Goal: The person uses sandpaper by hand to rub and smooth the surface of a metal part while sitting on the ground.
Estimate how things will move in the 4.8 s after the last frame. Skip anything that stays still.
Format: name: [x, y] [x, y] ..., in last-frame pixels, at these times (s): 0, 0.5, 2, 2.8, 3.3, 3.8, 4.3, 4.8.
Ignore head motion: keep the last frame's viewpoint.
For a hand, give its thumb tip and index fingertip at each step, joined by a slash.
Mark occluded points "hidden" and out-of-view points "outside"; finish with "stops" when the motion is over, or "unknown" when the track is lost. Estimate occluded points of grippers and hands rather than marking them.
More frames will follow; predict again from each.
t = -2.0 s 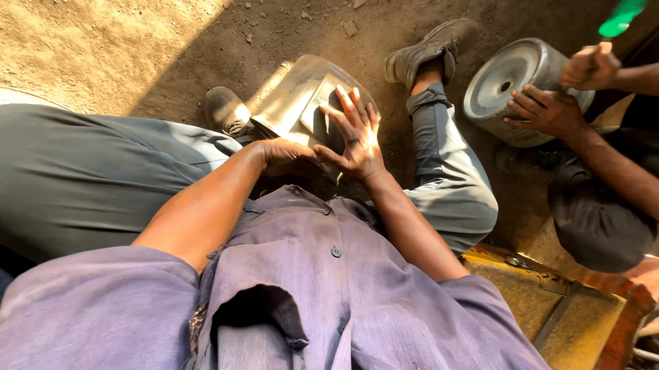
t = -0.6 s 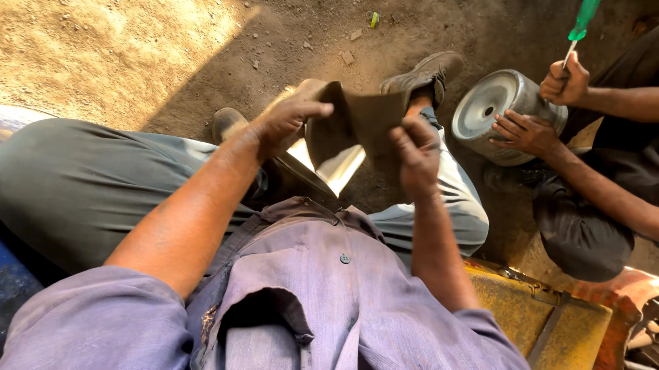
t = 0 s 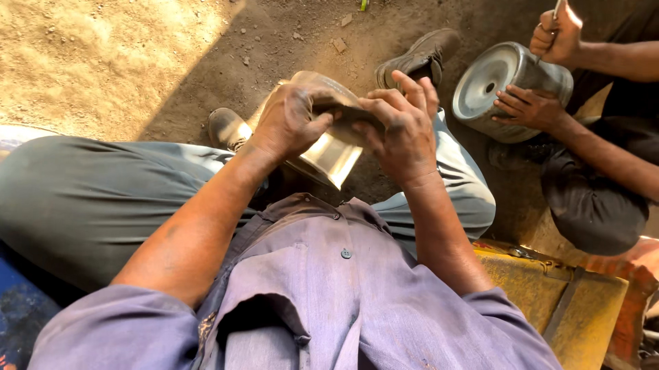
dark sandpaper sheet: [345, 116] [348, 130] [420, 142] [515, 121] [435, 126] [414, 136] [361, 136] [382, 109]
left hand: [334, 117]/[341, 108] [341, 123]/[340, 118] [278, 50]/[277, 52] [462, 108]/[468, 94] [399, 143]/[429, 128] [397, 171]/[401, 124] [362, 97]/[356, 104] [339, 98]/[333, 84]
right hand: [358, 125]/[364, 100] [352, 125]/[357, 122] [455, 95]/[451, 101] [562, 153]/[573, 148] [443, 125]/[445, 108] [420, 132]/[416, 119] [353, 159]/[355, 135] [386, 112]/[388, 109]

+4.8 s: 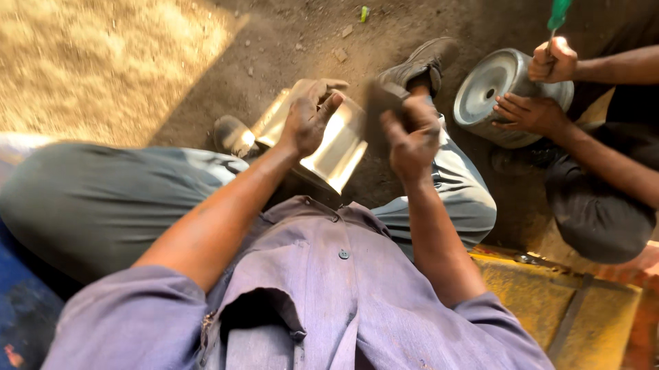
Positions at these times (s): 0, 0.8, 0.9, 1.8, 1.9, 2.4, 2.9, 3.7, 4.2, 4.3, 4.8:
dark sandpaper sheet: [383, 115] [346, 151] [348, 141] [350, 109] [349, 140] [351, 93] [352, 159] [359, 161] [354, 109] [346, 128] [343, 135]
shiny curved metal part: [319, 139] [317, 121] [318, 117] [317, 123] [319, 119] [320, 122] [323, 147] [329, 148] [318, 134] [314, 130] [312, 125]
left hand: [341, 106]/[334, 92] [309, 116]/[298, 91] [307, 116]/[296, 91] [300, 120]/[297, 99] [300, 113]/[299, 99] [303, 124]/[295, 100] [306, 137]/[296, 115] [307, 133]/[298, 118] [300, 119]/[293, 101] [299, 116]/[292, 101] [298, 113]/[292, 100]
right hand: [387, 118]/[389, 115] [343, 136]/[335, 127] [342, 133]/[334, 125] [346, 107]/[344, 110] [339, 126]/[338, 128] [352, 95]/[351, 95] [341, 143]/[338, 135] [349, 140]/[345, 136] [358, 110]/[353, 110] [339, 127]/[343, 122] [341, 120]/[342, 113]

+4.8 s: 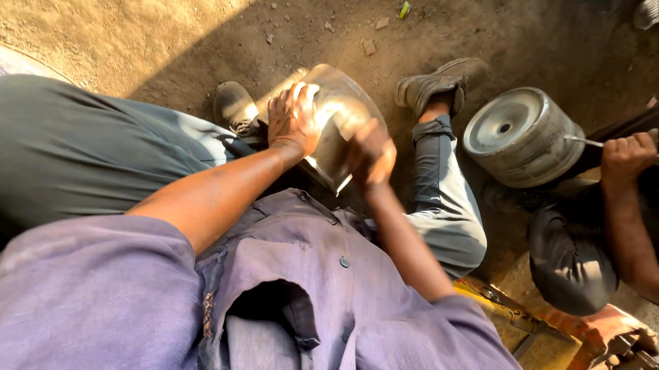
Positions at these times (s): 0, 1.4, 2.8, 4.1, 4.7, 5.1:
dark sandpaper sheet: [360, 144] [358, 149] [363, 102] [348, 134] [360, 125] [361, 120]
left hand: [317, 106]/[315, 91] [324, 109]/[314, 92] [299, 92]/[303, 87] [302, 92]/[295, 91] [305, 96]/[296, 89] [310, 97]/[297, 87]
right hand: [362, 128]/[366, 121] [355, 130]/[357, 129] [357, 102]/[354, 83] [333, 136]/[343, 107] [344, 134]/[360, 105] [346, 130]/[360, 101]

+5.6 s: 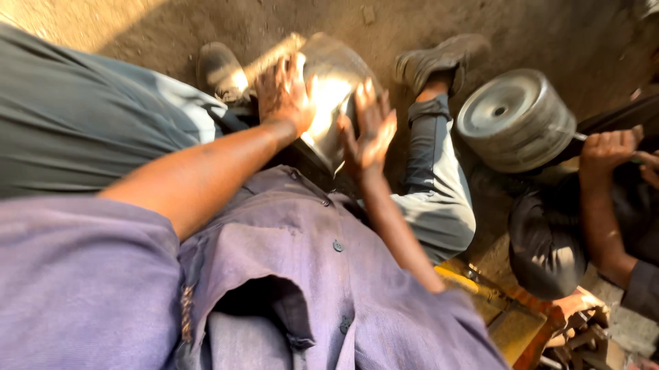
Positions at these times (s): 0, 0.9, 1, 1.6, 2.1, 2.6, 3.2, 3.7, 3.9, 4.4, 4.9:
dark sandpaper sheet: [355, 115] [356, 131] [368, 109] [361, 105] [336, 123] [363, 91] [339, 108] [343, 117] [374, 86] [333, 112] [332, 118]
shiny curved metal part: [324, 98] [330, 98] [330, 101] [325, 100] [330, 91] [323, 105] [320, 88] [325, 89] [325, 98] [329, 95] [331, 85]
left hand: [314, 77]/[299, 55] [316, 81]/[300, 58] [315, 81]/[299, 58] [307, 65]/[299, 51] [301, 65]/[294, 59] [297, 64]/[292, 58] [295, 52]/[287, 42] [294, 56]/[286, 51] [297, 56]/[288, 54] [286, 60]/[286, 56] [313, 75]/[306, 55]
right hand: [339, 122]/[358, 92] [342, 132]/[359, 106] [353, 114]/[369, 88] [345, 113]/[353, 82] [332, 123]/[325, 102] [349, 95]/[341, 68] [332, 112]/[332, 84] [338, 117]/[343, 87] [371, 84]/[381, 56] [326, 115]/[327, 91] [322, 129]/[333, 99]

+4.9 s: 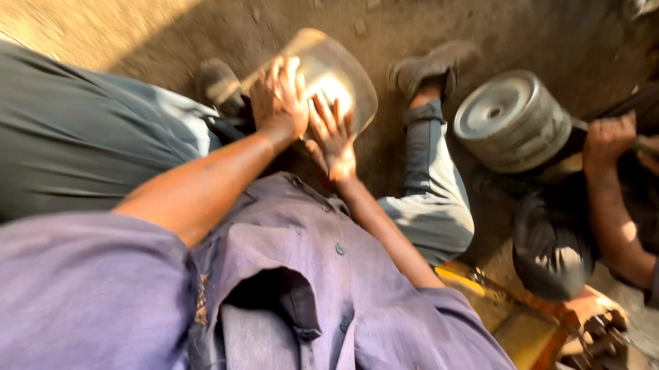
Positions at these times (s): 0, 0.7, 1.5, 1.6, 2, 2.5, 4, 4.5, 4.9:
dark sandpaper sheet: [324, 121] [341, 117] [333, 117] [357, 105] [376, 100] [375, 103] [336, 136] [348, 144] [351, 145]
shiny curved metal part: [321, 90] [321, 93] [323, 83] [319, 92] [325, 103] [326, 102] [319, 121] [320, 143] [319, 142]
left hand: [303, 83]/[295, 65] [303, 77]/[298, 61] [300, 68]/[295, 53] [300, 71]/[295, 57] [298, 75]/[293, 63] [297, 76]/[291, 62] [303, 97]/[287, 71] [301, 97]/[292, 94] [301, 100]/[293, 99]
right hand: [315, 133]/[324, 104] [324, 129]/[339, 92] [317, 142]/[331, 104] [335, 121]/[355, 88] [351, 111]/[374, 83] [368, 94]/[370, 84] [340, 136]/[332, 112] [345, 152]/[336, 127] [343, 157]/[339, 132]

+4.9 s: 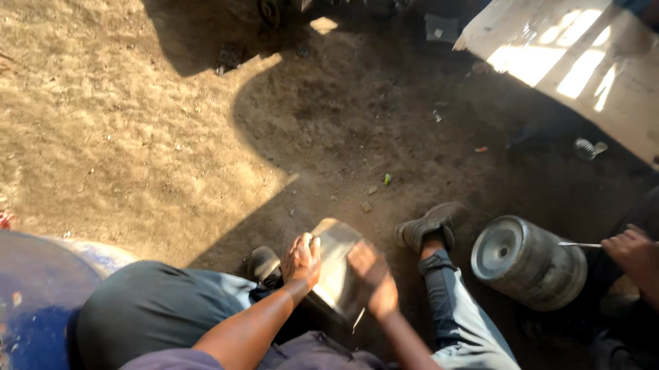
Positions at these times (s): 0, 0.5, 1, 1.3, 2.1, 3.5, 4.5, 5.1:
dark sandpaper sheet: [362, 267] [384, 244] [367, 269] [369, 244] [366, 237] [351, 251] [368, 224] [349, 274]
shiny curved metal part: [336, 269] [347, 258] [344, 254] [339, 246] [337, 242] [335, 238] [338, 241] [338, 244]
left hand: [317, 239]/[312, 240] [328, 234]/[321, 234] [327, 232]/[320, 227] [321, 225]/[315, 221] [319, 224]/[311, 219] stops
right hand: [358, 279]/[350, 258] [373, 267]/[373, 243] [357, 283]/[361, 262] [360, 258]/[362, 240] [353, 255]/[360, 234] [342, 263]/[347, 241] [355, 248]/[360, 226] [340, 285]/[346, 257]

